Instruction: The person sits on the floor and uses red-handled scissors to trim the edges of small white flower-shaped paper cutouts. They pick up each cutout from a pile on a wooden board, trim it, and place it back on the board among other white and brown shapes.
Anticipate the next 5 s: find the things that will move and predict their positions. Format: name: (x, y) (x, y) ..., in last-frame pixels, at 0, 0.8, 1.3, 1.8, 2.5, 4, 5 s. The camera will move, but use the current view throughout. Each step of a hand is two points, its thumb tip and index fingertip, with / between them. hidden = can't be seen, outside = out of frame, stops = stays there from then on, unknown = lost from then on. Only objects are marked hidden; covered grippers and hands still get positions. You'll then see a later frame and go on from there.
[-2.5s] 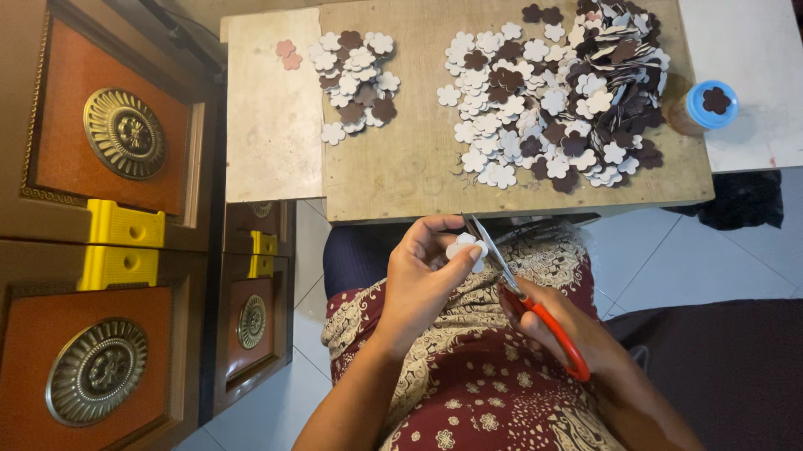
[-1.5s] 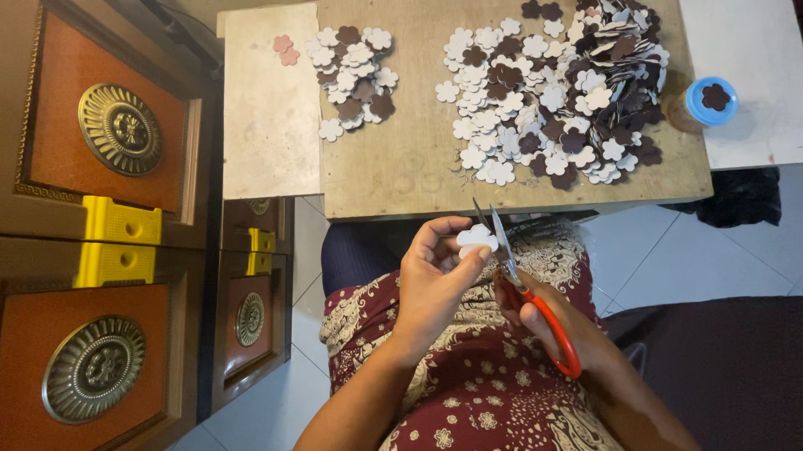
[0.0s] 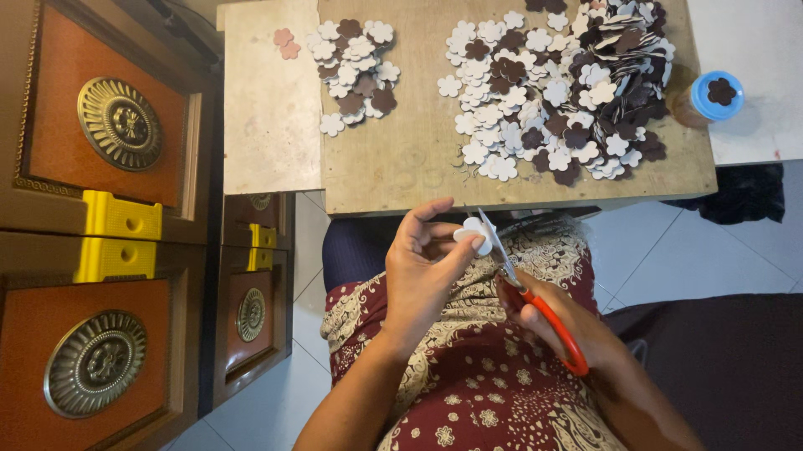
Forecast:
white and brown flower cutout: (474, 236) (474, 231) (494, 239) (498, 243) (497, 250) (470, 245) (477, 241)
left hand: (477, 241)/(450, 203) (469, 233)/(446, 200) (491, 242)/(488, 232) (500, 250)/(494, 241) (493, 250)/(493, 241) (471, 239)/(462, 216) (483, 246)/(469, 222)
right hand: (523, 310)/(500, 271) (528, 306)/(508, 313) (536, 301)/(496, 299) (536, 304)/(503, 305) (530, 308)/(494, 275) (529, 307)/(504, 309) (535, 304)/(500, 304)

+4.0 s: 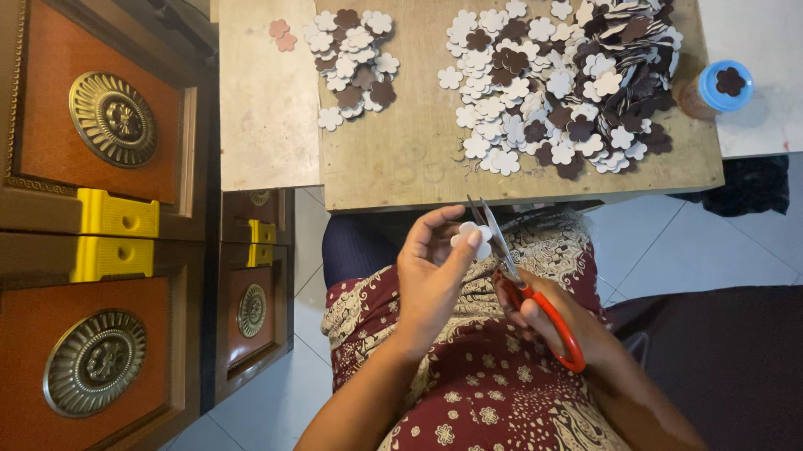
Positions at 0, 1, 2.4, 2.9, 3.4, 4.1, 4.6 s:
white and brown flower cutout: (472, 241) (478, 236) (473, 231) (470, 227) (470, 227) (497, 237) (501, 238)
left hand: (473, 235)/(463, 211) (485, 242)/(471, 217) (474, 238)/(457, 210) (464, 232)/(443, 203) (459, 230)/(439, 201) (489, 245)/(486, 242) (493, 248)/(490, 247)
right hand: (532, 303)/(506, 305) (538, 301)/(502, 300) (532, 304)/(506, 309) (533, 310)/(515, 317) (528, 309)/(515, 319) (539, 297)/(497, 299) (539, 300)/(504, 302)

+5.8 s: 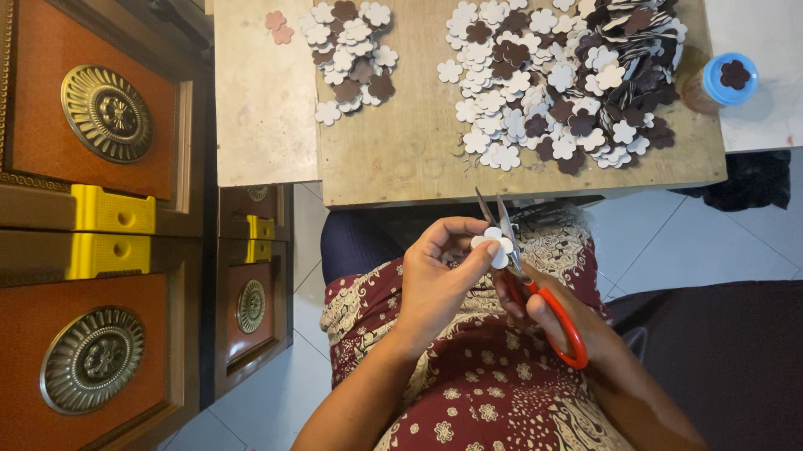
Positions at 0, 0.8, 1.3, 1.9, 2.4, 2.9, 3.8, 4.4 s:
red-handled scissors: (523, 277) (522, 278) (521, 279) (521, 275) (523, 265) (522, 268) (525, 257) (515, 261)
white and brown flower cutout: (492, 247) (482, 245) (485, 249) (482, 244) (480, 235) (479, 236) (469, 214) (462, 217)
left hand: (492, 245)/(487, 226) (479, 240)/(477, 222) (482, 245)/(481, 228) (480, 244)/(471, 226) (477, 241)/(469, 220) (474, 237)/(469, 224) (453, 226)/(439, 195) (453, 226)/(443, 206)
right hand: (539, 298)/(500, 291) (530, 302)/(496, 286) (529, 302)/(496, 263) (527, 292)/(507, 294) (533, 281)/(513, 293) (530, 284)/(510, 294) (532, 268)/(506, 282) (502, 274)/(501, 277)

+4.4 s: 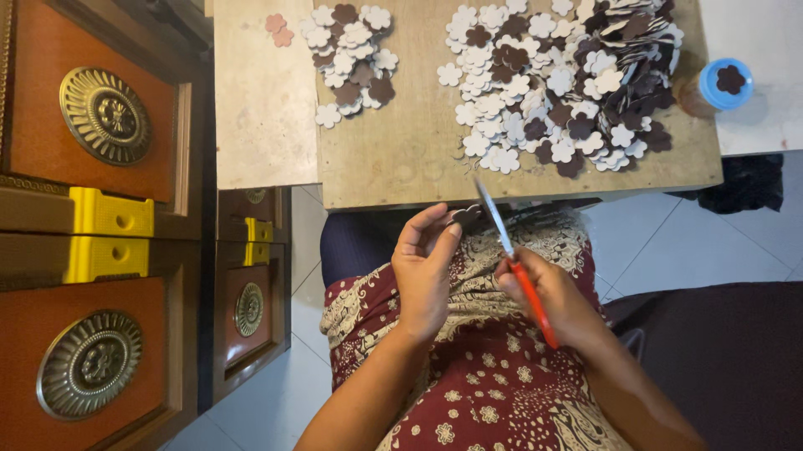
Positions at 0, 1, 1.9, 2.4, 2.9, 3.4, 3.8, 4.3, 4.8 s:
red-handled scissors: (514, 263) (501, 207) (506, 207) (532, 203) (523, 182) (518, 201) (515, 205) (515, 202) (513, 211)
white and brown flower cutout: (462, 219) (470, 165) (473, 147) (513, 140) hidden hidden hidden hidden hidden
small bunch of white and brown flower cutouts: (353, 49) (353, 49) (353, 49) (353, 49) (353, 49) (355, 47) (378, 90) (380, 99) (375, 105)
left hand: (453, 229)/(443, 209) (463, 166)/(455, 154) (465, 142)/(459, 130) (461, 152)/(438, 126) (495, 133)/(477, 94) (412, 42)/outside (423, 93)/(416, 63) (422, 96)/(419, 61) (382, 98)/(388, 80)
right hand: (502, 276)/(500, 279) (487, 231)/(508, 222) (489, 225)/(509, 227) (507, 214)/(524, 218) (496, 191)/(524, 197) (494, 214)/(511, 214) (494, 221)/(515, 222) (492, 217)/(514, 226) (488, 223)/(502, 221)

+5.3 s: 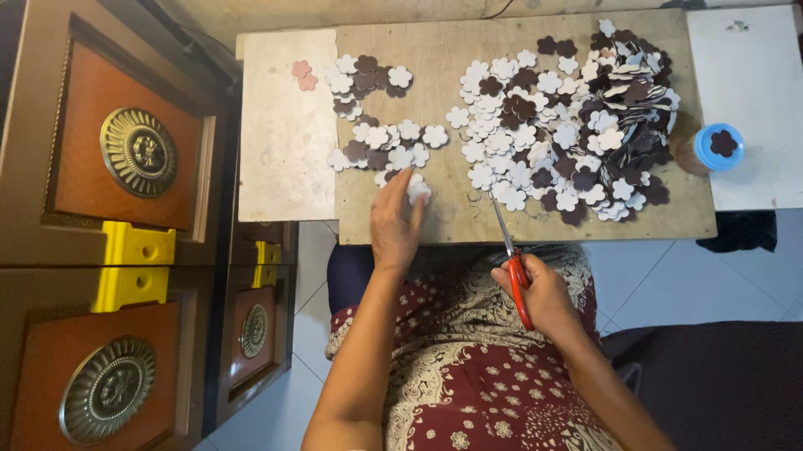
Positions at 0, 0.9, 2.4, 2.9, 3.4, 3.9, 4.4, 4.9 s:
red-handled scissors: (513, 258) (523, 284) (532, 319) (530, 318) (531, 317) (530, 318) (529, 317) (531, 311)
white flower cutout: (417, 190) (489, 254) (492, 277) (489, 277) (489, 277) (483, 273) (480, 264) (491, 260)
left hand: (430, 186)/(412, 154) (484, 257)/(475, 233) (486, 277)/(479, 256) (487, 277)/(484, 259) (489, 277)/(486, 256) (484, 275)/(478, 245) (473, 261)/(460, 228) (496, 267)/(483, 244)
right hand: (492, 272)/(507, 272) (529, 301)/(495, 284) (550, 355)/(506, 322) (545, 353)/(505, 315) (544, 350)/(503, 307) (547, 356)/(513, 298) (548, 352)/(513, 338) (541, 344)/(501, 310)

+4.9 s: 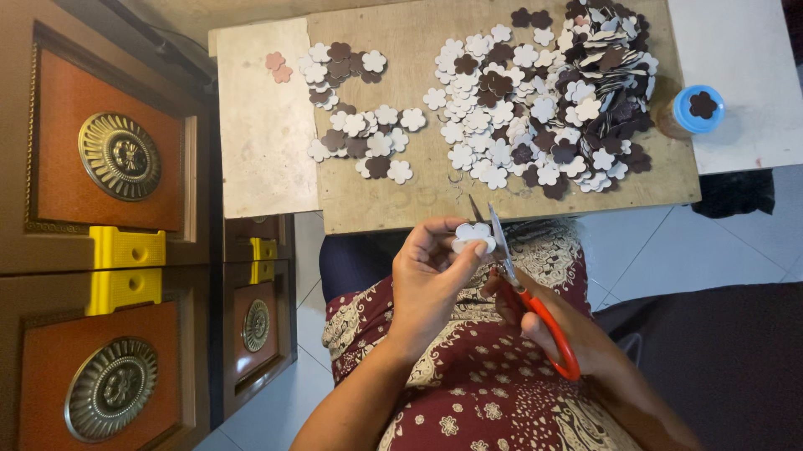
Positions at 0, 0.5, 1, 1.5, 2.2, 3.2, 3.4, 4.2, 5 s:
white flower cutout: (474, 239) (468, 237) (467, 235) (467, 234) (494, 241) (494, 244) (490, 243) (493, 246) (474, 241)
left hand: (479, 246)/(466, 224) (472, 246)/(458, 218) (463, 243)/(455, 221) (457, 236)/(448, 214) (491, 248)/(488, 246) (494, 249)/(489, 250) (490, 246)/(485, 242) (493, 248)/(485, 229) (469, 241)/(461, 219)
right hand: (527, 319)/(491, 289) (536, 324)/(501, 309) (535, 326)/(504, 311) (533, 325)/(515, 324) (535, 321)/(494, 303) (528, 321)/(495, 296) (528, 321)/(498, 301) (540, 313)/(489, 289) (543, 313)/(501, 314)

